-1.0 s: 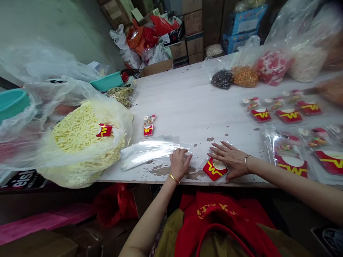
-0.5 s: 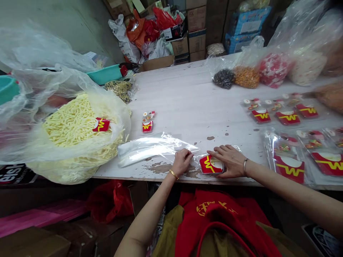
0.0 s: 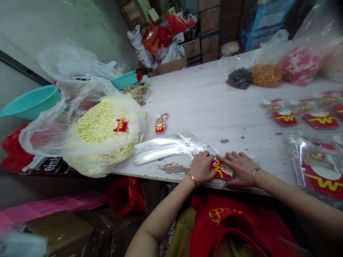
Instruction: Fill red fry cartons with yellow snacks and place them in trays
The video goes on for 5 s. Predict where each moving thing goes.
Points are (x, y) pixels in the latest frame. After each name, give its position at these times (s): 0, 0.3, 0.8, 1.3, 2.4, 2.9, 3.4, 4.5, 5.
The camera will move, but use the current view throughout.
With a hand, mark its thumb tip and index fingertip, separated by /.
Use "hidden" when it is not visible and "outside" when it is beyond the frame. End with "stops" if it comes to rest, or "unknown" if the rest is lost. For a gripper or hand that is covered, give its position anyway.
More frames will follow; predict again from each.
clear tray with red fry carton: (232, 167) (233, 166) (237, 161) (245, 165) (225, 174) (262, 174) (318, 174) (272, 165) (272, 165)
clear tray with red fry carton: (161, 124) (161, 124) (161, 124) (161, 124) (161, 124) (161, 124) (198, 124) (220, 151) (216, 159)
clear plastic sleeve: (192, 146) (204, 144) (200, 152) (218, 164) (224, 177) (262, 177) (319, 178) (272, 167) (272, 167)
clear plastic sleeve: hidden hidden hidden hidden hidden hidden hidden (165, 148) (173, 150)
left hand: (215, 168)/(214, 160) (204, 161)/(203, 160) (222, 168)/(221, 170) (235, 173)/(238, 159) (241, 136)/(237, 140) (186, 119)/(180, 116) (199, 134)/(199, 134) (183, 150)/(183, 152) (199, 157)/(199, 158)
right hand: (225, 183)/(216, 155) (223, 179)/(219, 152) (224, 168)/(226, 147) (243, 183)/(239, 151) (246, 148)/(252, 142) unknown

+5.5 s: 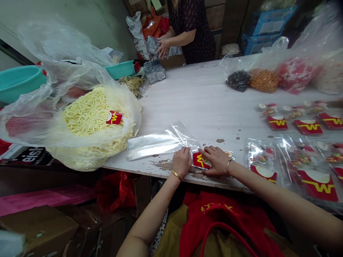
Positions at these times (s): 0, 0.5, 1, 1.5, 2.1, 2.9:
clear tray with red fry carton: (211, 159) (210, 155) (209, 156) (198, 165) (220, 172) (285, 219)
clear plastic sleeve: (183, 139) (175, 147) (189, 158) (194, 169) (214, 175) (282, 221)
left hand: (190, 156)/(191, 152) (194, 163)/(194, 166) (198, 165)/(198, 153) (209, 154)/(206, 155) (229, 135)/(223, 137) (237, 171)/(236, 172)
right hand: (205, 172)/(199, 150) (198, 163)/(198, 144) (211, 160)/(221, 139) (211, 161)/(214, 150) (229, 155)/(234, 148) (266, 193)/(255, 170)

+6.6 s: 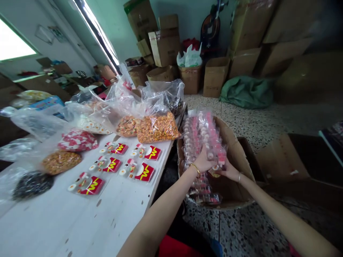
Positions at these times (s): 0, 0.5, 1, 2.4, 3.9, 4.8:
clear tray with red fry carton: (138, 171) (134, 171) (111, 227) outside outside outside
clear tray with red fry carton: (147, 152) (147, 156) (135, 199) (97, 247) stops
stack of bagged fry carton trays: (212, 143) (204, 148) (191, 155) hidden hidden hidden
left hand: (221, 165)/(208, 142) (163, 166)/(155, 153) (141, 240)/(138, 207) outside outside outside

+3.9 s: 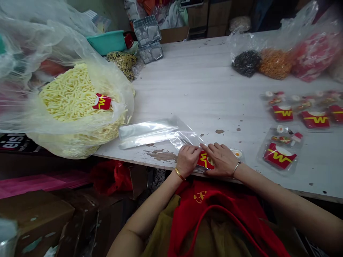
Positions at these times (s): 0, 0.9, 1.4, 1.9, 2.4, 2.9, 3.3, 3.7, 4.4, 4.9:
clear tray with red fry carton: (217, 158) (220, 155) (218, 154) (198, 166) (228, 163) (335, 171) (330, 176) stops
clear tray with red fry carton: (281, 149) (281, 149) (281, 149) (281, 149) (281, 149) (282, 144) (244, 156) (229, 154) stops
clear plastic sleeve: (185, 137) (181, 152) (196, 156) (194, 170) (224, 166) (330, 173) (329, 178) stops
clear plastic sleeve: hidden hidden hidden hidden hidden hidden hidden (151, 132) (182, 132) (189, 132)
left hand: (199, 154)/(202, 150) (209, 162)/(207, 161) (204, 158)/(204, 155) (224, 146)/(222, 147) (250, 123)/(245, 125) (282, 166)/(280, 164) (223, 160)/(228, 159) (175, 129)/(171, 129) (198, 140)/(195, 142) (203, 142)/(201, 145)
right hand: (207, 171)/(201, 145) (210, 167)/(204, 144) (229, 157)/(243, 143) (220, 155)/(217, 148) (253, 135)/(259, 127) outside (250, 174)/(245, 144) (223, 170)/(219, 143) (222, 171)/(216, 144) (220, 170)/(214, 142)

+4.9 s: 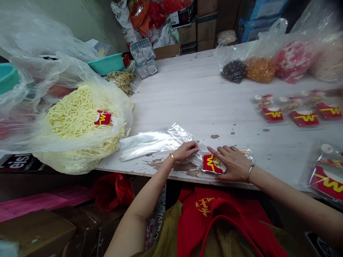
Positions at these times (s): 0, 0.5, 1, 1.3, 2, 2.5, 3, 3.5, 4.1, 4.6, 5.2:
clear tray with red fry carton: (225, 161) (219, 162) (220, 160) (238, 157) (230, 162) (227, 159) (219, 163) (230, 164) (327, 165) (332, 167) (332, 167)
clear tray with red fry carton: (270, 109) (270, 109) (270, 109) (270, 109) (270, 109) (270, 109) (270, 109) (270, 109) (275, 103) (235, 155) (225, 154)
clear plastic sleeve: (185, 140) (189, 138) (189, 143) (204, 139) (192, 165) (199, 168) (212, 169) (229, 166) (326, 167) (331, 169) (331, 169)
left hand: (199, 149)/(197, 152) (200, 157)/(203, 151) (201, 163)/(200, 166) (218, 164)/(217, 164) (198, 151)/(200, 142) (217, 169)/(221, 154) (231, 156)/(229, 156) (249, 128)/(243, 131) (280, 122)/(279, 118) (218, 162)/(221, 158) (174, 144)/(173, 146)
right hand: (217, 176)/(209, 148) (212, 174)/(206, 150) (208, 166)/(210, 144) (226, 161)/(230, 141) (228, 182)/(216, 155) (226, 165)/(232, 145) (245, 158)/(240, 151) (256, 141)/(264, 137) outside (238, 171)/(230, 143) (216, 165)/(213, 140)

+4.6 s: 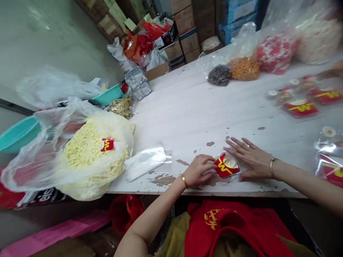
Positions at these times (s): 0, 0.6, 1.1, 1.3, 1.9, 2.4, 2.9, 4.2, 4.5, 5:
clear tray with red fry carton: (232, 161) (221, 162) (227, 171) (225, 171) (223, 167) (233, 161) (234, 161) (239, 162) (243, 161) (243, 161)
clear tray with red fry carton: (294, 103) (294, 103) (294, 103) (294, 103) (294, 103) (294, 103) (294, 103) (288, 95) (259, 96) (205, 137)
clear plastic sleeve: hidden (154, 162) (183, 152) (188, 150) (191, 146) (192, 151) (206, 166) (239, 164) (242, 163) (242, 163)
left hand: (214, 172)/(218, 167) (172, 158)/(173, 160) (197, 157)/(197, 161) (202, 161)/(203, 161) (195, 165)/(194, 164) (218, 171)/(216, 173) (219, 174)/(217, 160) (243, 127)/(242, 124) (212, 145)/(213, 144) (162, 150)/(160, 151)
right hand: (238, 178)/(224, 150) (214, 175)/(206, 150) (224, 187)/(209, 157) (222, 186)/(206, 158) (212, 181)/(207, 154) (221, 171)/(219, 149) (233, 170)/(247, 144) (286, 110)/(291, 106) (246, 115)/(250, 114) (190, 151)/(194, 151)

